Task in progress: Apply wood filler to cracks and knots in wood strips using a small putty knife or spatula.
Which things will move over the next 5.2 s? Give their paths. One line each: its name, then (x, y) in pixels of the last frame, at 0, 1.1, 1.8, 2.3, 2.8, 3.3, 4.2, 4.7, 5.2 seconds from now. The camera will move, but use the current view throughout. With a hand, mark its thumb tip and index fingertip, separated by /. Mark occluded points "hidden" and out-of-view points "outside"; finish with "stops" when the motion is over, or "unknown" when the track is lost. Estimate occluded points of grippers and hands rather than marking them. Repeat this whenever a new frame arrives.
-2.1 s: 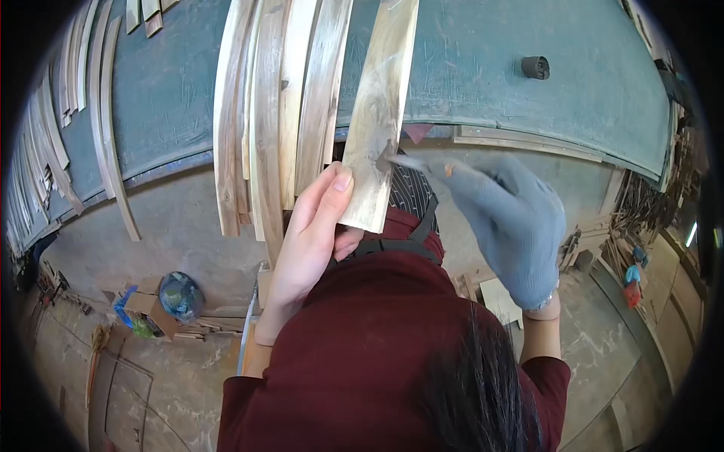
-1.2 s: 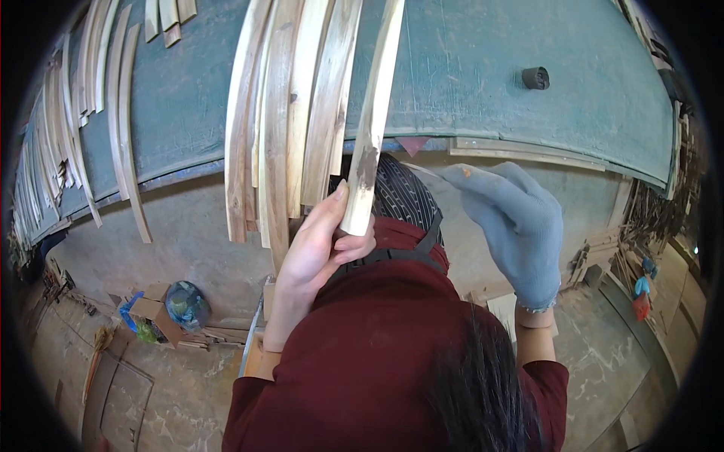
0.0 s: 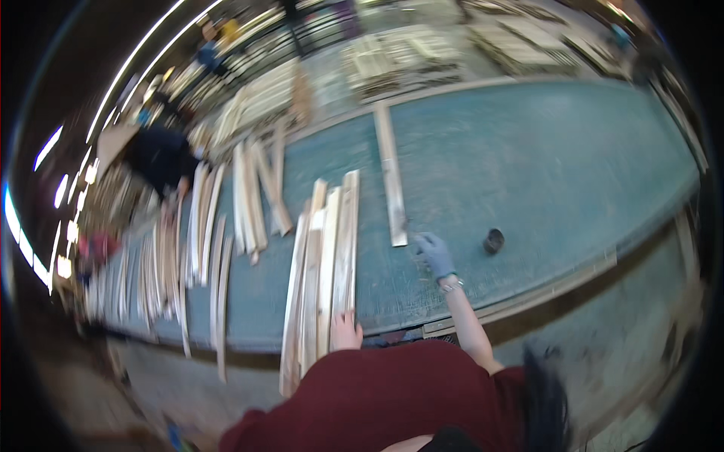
wood strip with chalk-circled knot: (347, 243) (365, 252) (363, 269) (339, 296) (343, 317) (342, 319) (340, 316) (335, 316) (330, 314)
small metal putty knife: (412, 238) (451, 234) (426, 236) (427, 243) (401, 243) (392, 245) (393, 240) stops
left hand: (357, 326)/(352, 310) (360, 316)/(386, 313) (344, 327)/(389, 321) (324, 390)/(300, 378) (282, 438)/(251, 414) (261, 438)/(241, 413) (259, 433)/(240, 409) (256, 431)/(239, 405) (254, 426)/(238, 399)
right hand: (418, 239)/(416, 240) (444, 245)/(448, 246) (427, 247)/(425, 251) (427, 254)/(427, 241) (412, 250)/(410, 240) (404, 250)/(398, 243) stops

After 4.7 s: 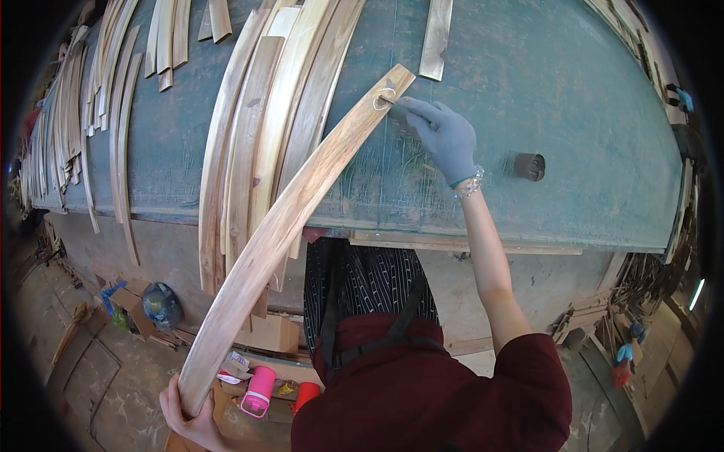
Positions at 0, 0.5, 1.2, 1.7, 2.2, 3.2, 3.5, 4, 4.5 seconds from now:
wood strip with chalk-circled knot: (279, 226) (270, 226) (260, 227) (254, 226) (254, 221) (361, 37) stops
wood strip with chalk-marked end: (311, 102) (311, 102) (311, 102) (311, 102) (311, 102) (311, 102) (262, 167) (175, 193) (152, 179)
small metal putty knife: (393, 103) (395, 100) (398, 106) (395, 107) (411, 105) (354, 101) (344, 90) (337, 76) (320, 85)
left hand: (203, 397)/(173, 376) (197, 389)/(169, 366) (196, 376)/(164, 360) (186, 374)/(158, 354) (185, 362)/(160, 342) (301, 257)/(275, 224) (274, 260)/(270, 241) (197, 238)/(216, 264) (152, 220)/(191, 211)
right hand: (415, 116)/(408, 103) (411, 115)/(405, 102) (414, 124)/(411, 110) (409, 122)/(403, 109) (420, 123)/(416, 109) (359, 120)/(346, 118) (348, 106)/(340, 109) (330, 94)/(326, 100) (246, 84)/(248, 83)

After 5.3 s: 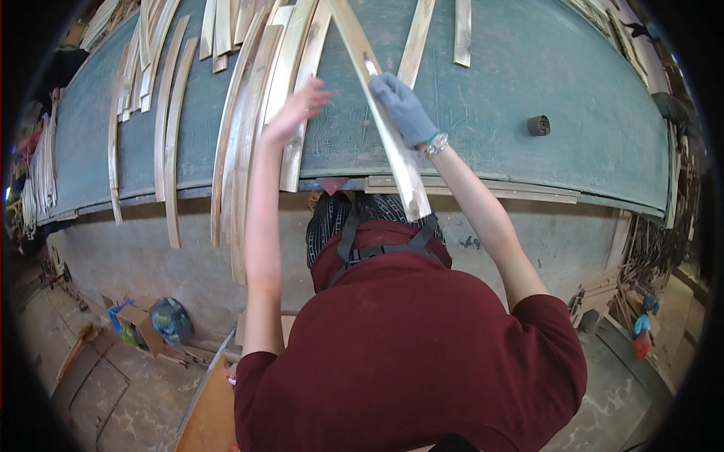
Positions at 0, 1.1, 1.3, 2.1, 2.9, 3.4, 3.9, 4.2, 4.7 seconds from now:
wood strip with chalk-marked end: (377, 96) (225, 151) (249, 180) (151, 324) (218, 205) (213, 219) stops
small metal putty knife: (372, 70) hidden hidden hidden (344, 128) (345, 133) (349, 127) (346, 132) (345, 124)
left hand: (313, 81)/(320, 83) (69, 259)/(78, 189) (85, 330)/(78, 265) (140, 404)/(112, 364) (111, 393)/(117, 360) (103, 388)/(116, 359) (94, 379)/(111, 355) (93, 380)/(110, 359) (95, 386)/(110, 363)
right hand: (377, 79)/(375, 94) (429, 128)/(427, 126) (413, 123)/(417, 127) (356, 127)/(360, 125) (353, 145)/(356, 143) (350, 145)/(358, 142) (353, 141)/(359, 141) (350, 149)/(357, 148) (349, 138)/(355, 137)

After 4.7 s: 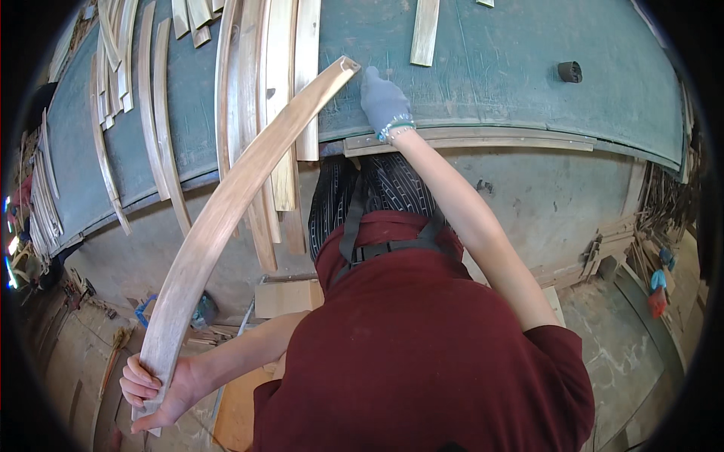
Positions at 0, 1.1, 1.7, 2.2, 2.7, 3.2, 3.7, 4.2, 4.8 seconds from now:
wood strip with chalk-marked end: (224, 209) (212, 221) (205, 214) (198, 221) (207, 213) (209, 203) (211, 193) (229, 187) (219, 182)
left hand: (136, 431)/(143, 403) (119, 421)/(136, 405) (103, 411)/(119, 396) (106, 414)/(121, 399) (111, 426)/(121, 408) (101, 412)/(112, 399) (84, 398)/(97, 389) (91, 431)/(93, 413) unknown

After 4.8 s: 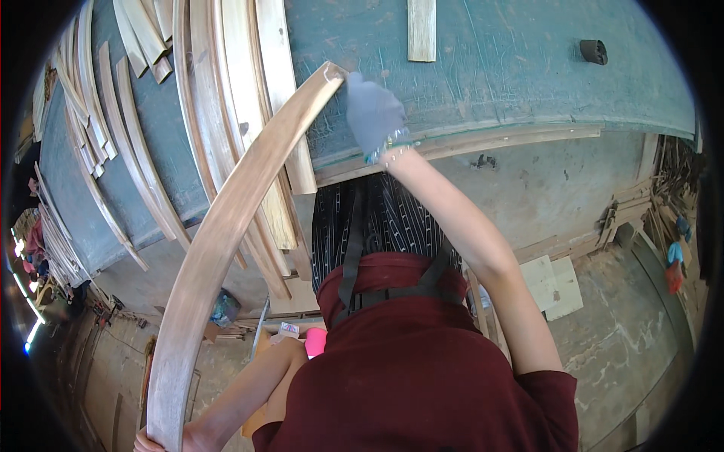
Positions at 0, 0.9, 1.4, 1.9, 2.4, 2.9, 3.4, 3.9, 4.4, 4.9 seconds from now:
wood strip with chalk-marked end: (217, 232) (212, 241) (189, 254) (222, 240) (239, 229) (229, 227) (226, 226) (222, 228) (228, 223) (247, 213)
small metal putty knife: (344, 76) (335, 72) (399, 89) (387, 97) (353, 116) (361, 121) (354, 116) (354, 120) (608, 75) (601, 39)
left hand: outside outside (126, 342)/(141, 322) (150, 334)/(172, 325) (156, 332)/(176, 326) (145, 333)/(165, 326) (138, 327)/(159, 321) (135, 328)/(154, 321) (153, 339)/(171, 331) (180, 358)/(198, 348)
right hand: (359, 91)/(359, 85) (352, 88)/(354, 87) (409, 101)/(403, 86) (407, 104)/(405, 94) (380, 141)/(365, 117) (389, 143)/(376, 120) (375, 137)/(366, 115) (374, 144)/(367, 124) (615, 99)/(605, 87) (599, 44)/(589, 35)

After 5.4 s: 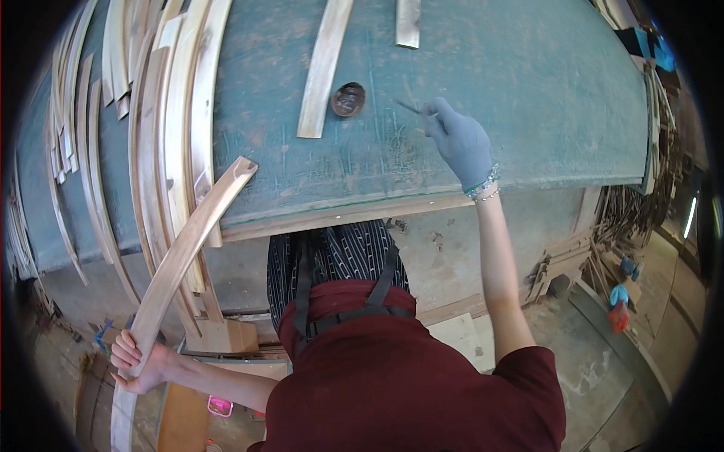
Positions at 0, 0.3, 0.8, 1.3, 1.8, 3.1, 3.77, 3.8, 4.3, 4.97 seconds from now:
wood strip with chalk-marked end: (161, 288) (165, 285) (164, 289) (164, 294) (171, 290) (164, 286) (160, 288) (159, 287) (112, 142) outside
small metal putty knife: (409, 107) (379, 95) (371, 98) (353, 130) (262, 167) (265, 165) (268, 178) (274, 171) (330, 119) (369, 103)
right hand: (432, 116)/(430, 111) (398, 97)/(396, 100) (393, 94)/(387, 98) (374, 131)/(376, 135) (285, 190)/(275, 171) (288, 182)/(277, 167) (293, 189)/(283, 173) (297, 188)/(286, 171) (333, 146)/(325, 143) (366, 134)/(354, 122)

